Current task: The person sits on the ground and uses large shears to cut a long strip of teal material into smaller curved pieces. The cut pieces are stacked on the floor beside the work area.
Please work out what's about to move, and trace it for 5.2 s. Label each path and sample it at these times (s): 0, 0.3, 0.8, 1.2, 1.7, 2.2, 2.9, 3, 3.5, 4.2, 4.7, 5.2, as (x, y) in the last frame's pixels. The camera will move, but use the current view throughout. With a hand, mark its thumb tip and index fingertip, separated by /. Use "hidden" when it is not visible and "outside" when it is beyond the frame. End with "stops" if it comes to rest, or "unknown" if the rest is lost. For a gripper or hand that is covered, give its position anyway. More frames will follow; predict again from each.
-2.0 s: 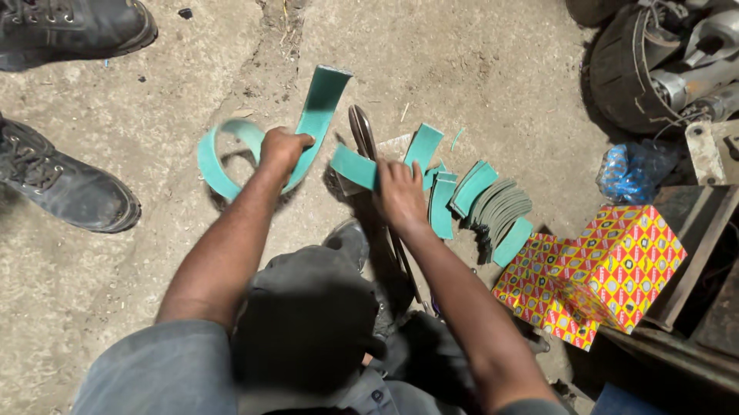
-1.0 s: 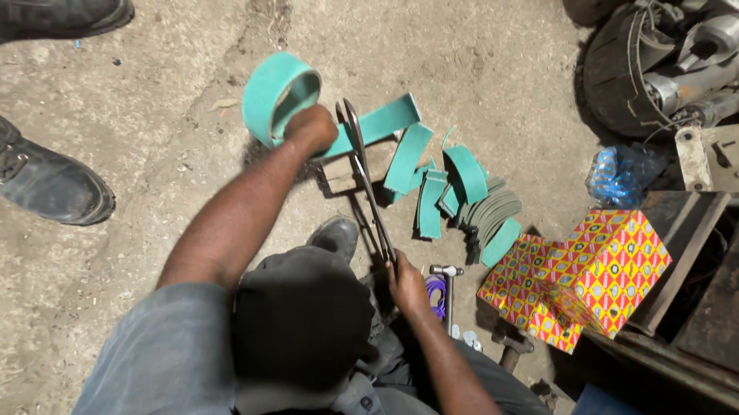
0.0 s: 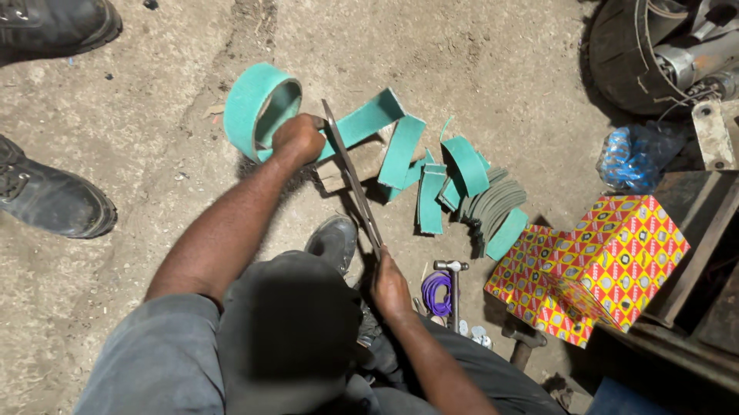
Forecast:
long coiled teal strip: (283, 121) (287, 120) (290, 119) (278, 129) (278, 141) (281, 135) (269, 139) (271, 138) (272, 138) (277, 137) (276, 146) (277, 152)
left hand: (315, 139)/(327, 123) (315, 140)/(326, 126) (319, 138)/(322, 130) (328, 144)/(322, 131) (331, 154)/(322, 143) (333, 149)/(326, 140) (335, 150)/(325, 139) (334, 151)/(325, 141) (334, 155)/(328, 144) (335, 162)/(325, 151) (336, 164)/(326, 153) (339, 169)/(325, 161)

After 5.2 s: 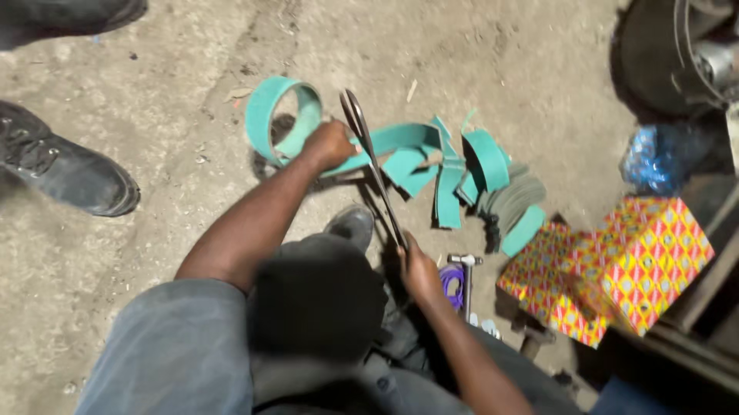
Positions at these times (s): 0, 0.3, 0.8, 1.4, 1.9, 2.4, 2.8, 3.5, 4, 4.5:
long coiled teal strip: (303, 129) (314, 130) (347, 165) (359, 234) (355, 204) (270, 87) (295, 99) (318, 116) (309, 126) (314, 127)
large metal shears: (375, 171) (376, 168) (384, 153) (376, 225) (376, 225) (380, 166) (381, 172) (380, 171) (370, 166) (382, 170)
left hand: (364, 149)/(350, 141) (366, 157)/(354, 148) (392, 209)/(392, 194) (382, 211)/(390, 190) (356, 218)/(360, 204) (306, 91)/(295, 87) (330, 105)/(327, 101) (350, 123)/(345, 115) (351, 127)/(346, 124) (360, 128)/(350, 121)
right hand: (404, 247)/(412, 226) (397, 243)/(406, 221) (400, 235)/(409, 220) (406, 205)/(407, 193) (444, 170)/(443, 156) (393, 249)/(408, 227) (406, 263)/(412, 249) (399, 249)/(408, 232) (400, 245)/(405, 236) (409, 252)/(417, 242)

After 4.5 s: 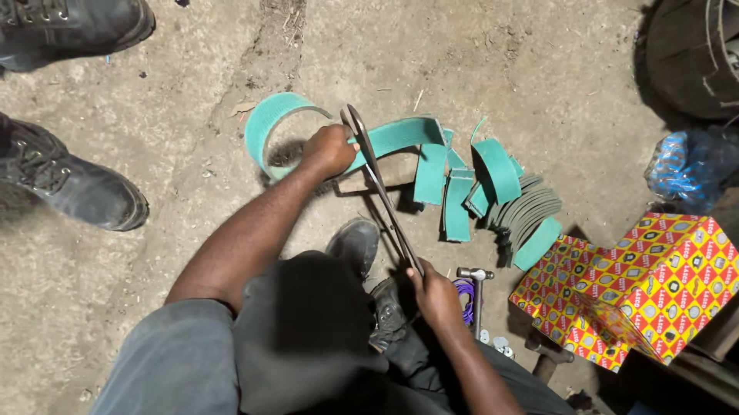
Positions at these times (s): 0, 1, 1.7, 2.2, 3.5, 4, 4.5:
long coiled teal strip: (312, 148) (315, 144) (316, 152) (319, 159) (367, 182) (462, 258) (541, 251)
large metal shears: (381, 187) (376, 184) (388, 183) (385, 184) (396, 247) (390, 314) (390, 314)
left hand: (357, 148)/(348, 140) (359, 151)/(348, 145) (364, 153)/(350, 146) (365, 159)/(352, 154) (431, 229)/(436, 213) (478, 313)/(490, 257) (386, 46)/outside
right hand: (407, 270)/(416, 260) (405, 267)/(414, 245) (414, 272)/(422, 250) (412, 272)/(419, 253) (414, 271)/(433, 243) (512, 269)/(527, 245) (572, 278)/(589, 273)

